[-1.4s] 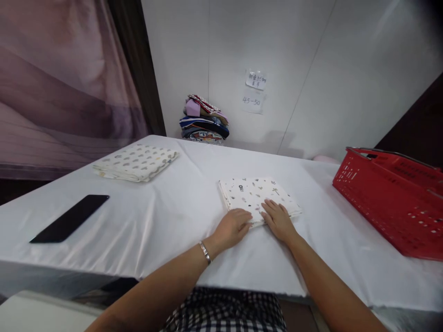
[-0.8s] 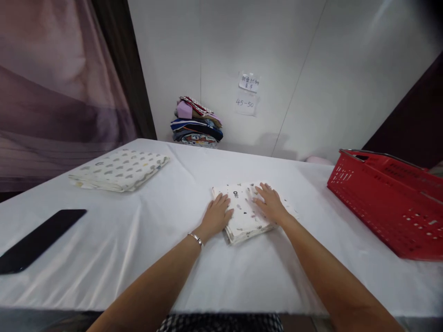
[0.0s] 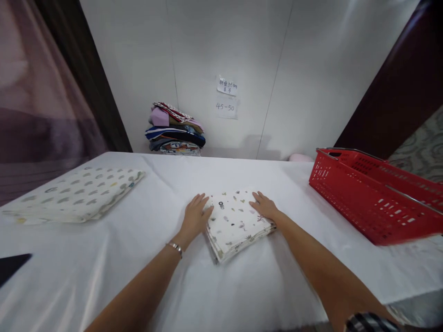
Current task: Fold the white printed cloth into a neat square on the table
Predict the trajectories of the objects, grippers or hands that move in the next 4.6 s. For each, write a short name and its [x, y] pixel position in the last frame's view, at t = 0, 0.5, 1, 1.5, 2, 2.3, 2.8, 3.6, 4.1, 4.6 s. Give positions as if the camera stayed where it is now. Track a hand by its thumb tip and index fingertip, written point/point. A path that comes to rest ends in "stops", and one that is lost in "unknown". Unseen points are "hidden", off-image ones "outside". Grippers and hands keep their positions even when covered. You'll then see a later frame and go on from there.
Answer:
white cloth with small colorful prints: [237, 219] [236, 220] [232, 203] [233, 199] [235, 202] stops
left hand: [211, 208]/[209, 199] [206, 206]/[203, 200] [211, 213]/[206, 204] [208, 222]/[207, 204] [211, 227]/[213, 213] [211, 233]/[212, 218] stops

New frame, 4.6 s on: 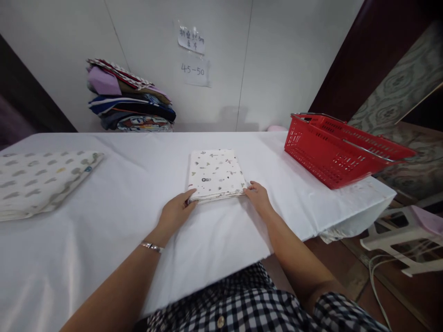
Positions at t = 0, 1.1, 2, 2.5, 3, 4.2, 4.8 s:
left hand: [195, 201]/[196, 191] [198, 197]/[201, 196] [201, 199]/[205, 196] [196, 201]/[200, 196] [191, 203]/[194, 197] [212, 202]/[211, 188] [212, 204]/[211, 188]
right hand: [244, 189]/[247, 192] [237, 194]/[234, 191] [239, 195]/[235, 192] [242, 194]/[235, 191] [244, 195]/[234, 192] [234, 197]/[225, 189] [213, 177]/[215, 170]

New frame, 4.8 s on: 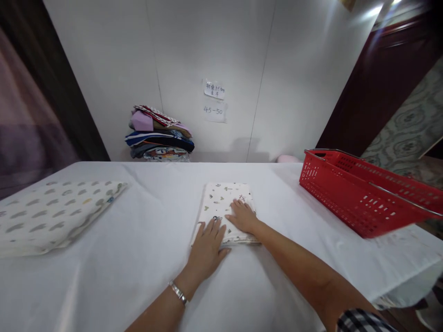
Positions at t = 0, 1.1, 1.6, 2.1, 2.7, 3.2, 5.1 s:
left hand: [227, 248]/[227, 228] [227, 247]/[227, 228] [227, 247]/[227, 228] [227, 247]/[227, 228] [227, 248]/[227, 228] [228, 248]/[228, 228] [190, 227]/[199, 214]
right hand: [229, 213]/[230, 205] [245, 192]/[247, 193] [250, 191]/[250, 193] [248, 187]/[249, 191] [249, 186]/[250, 189] [229, 194]/[231, 189] unknown

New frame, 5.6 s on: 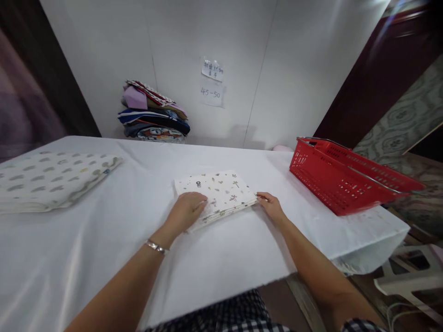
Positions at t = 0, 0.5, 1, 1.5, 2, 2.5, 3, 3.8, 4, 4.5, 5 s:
left hand: [204, 202]/[207, 200] [218, 213]/[219, 210] [218, 214]/[218, 212] [218, 214]/[218, 213] [218, 214]/[218, 214] [218, 215]/[218, 216] [216, 217]/[215, 219] [190, 213]/[189, 221] [191, 212]/[185, 220] [190, 217]/[185, 222] [212, 232]/[209, 211]
right hand: [259, 198]/[256, 194] [256, 201]/[253, 197] [258, 200]/[256, 200] [257, 200]/[251, 197] [257, 200]/[252, 197] [257, 202]/[252, 194] [254, 205]/[248, 202] [235, 221]/[227, 211] [235, 222]/[226, 211] [235, 222]/[227, 212] [232, 216]/[225, 209]

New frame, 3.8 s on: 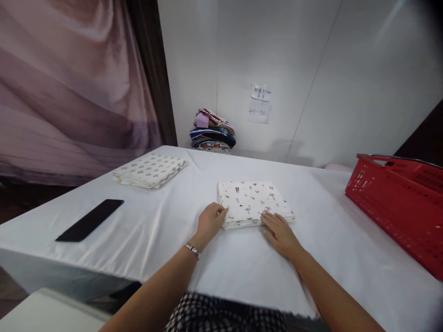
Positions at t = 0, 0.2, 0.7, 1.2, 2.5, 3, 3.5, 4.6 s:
left hand: [227, 209]/[225, 216] [228, 209]/[222, 215] [226, 213]/[222, 216] [243, 233]/[243, 213] [239, 204]/[235, 193] [239, 206]/[234, 195] [227, 188]/[218, 183] [211, 216]/[225, 214]
right hand: [266, 230]/[259, 218] [266, 231]/[259, 218] [266, 231]/[259, 218] [264, 223]/[258, 216] [234, 197]/[234, 189] [259, 193]/[261, 187] [267, 189]/[274, 183] [282, 217]/[277, 211]

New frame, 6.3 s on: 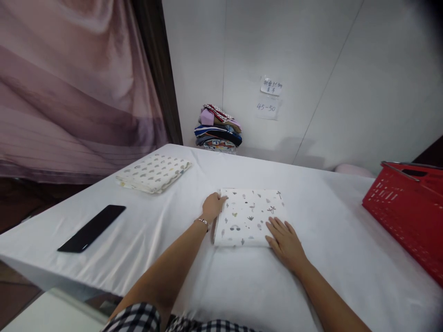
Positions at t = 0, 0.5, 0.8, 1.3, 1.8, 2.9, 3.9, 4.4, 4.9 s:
white cloth with small colorful prints: [250, 217] [249, 217] [251, 217] [249, 216] [248, 216] [246, 217] [250, 217] [251, 215] [260, 220]
left hand: [225, 197]/[221, 203] [223, 192]/[220, 199] [235, 200]/[229, 193] [239, 213]/[232, 200] [242, 205]/[233, 192] [228, 186]/[227, 189] [239, 201]/[234, 190] [227, 195]/[220, 188] [234, 213]/[225, 202]

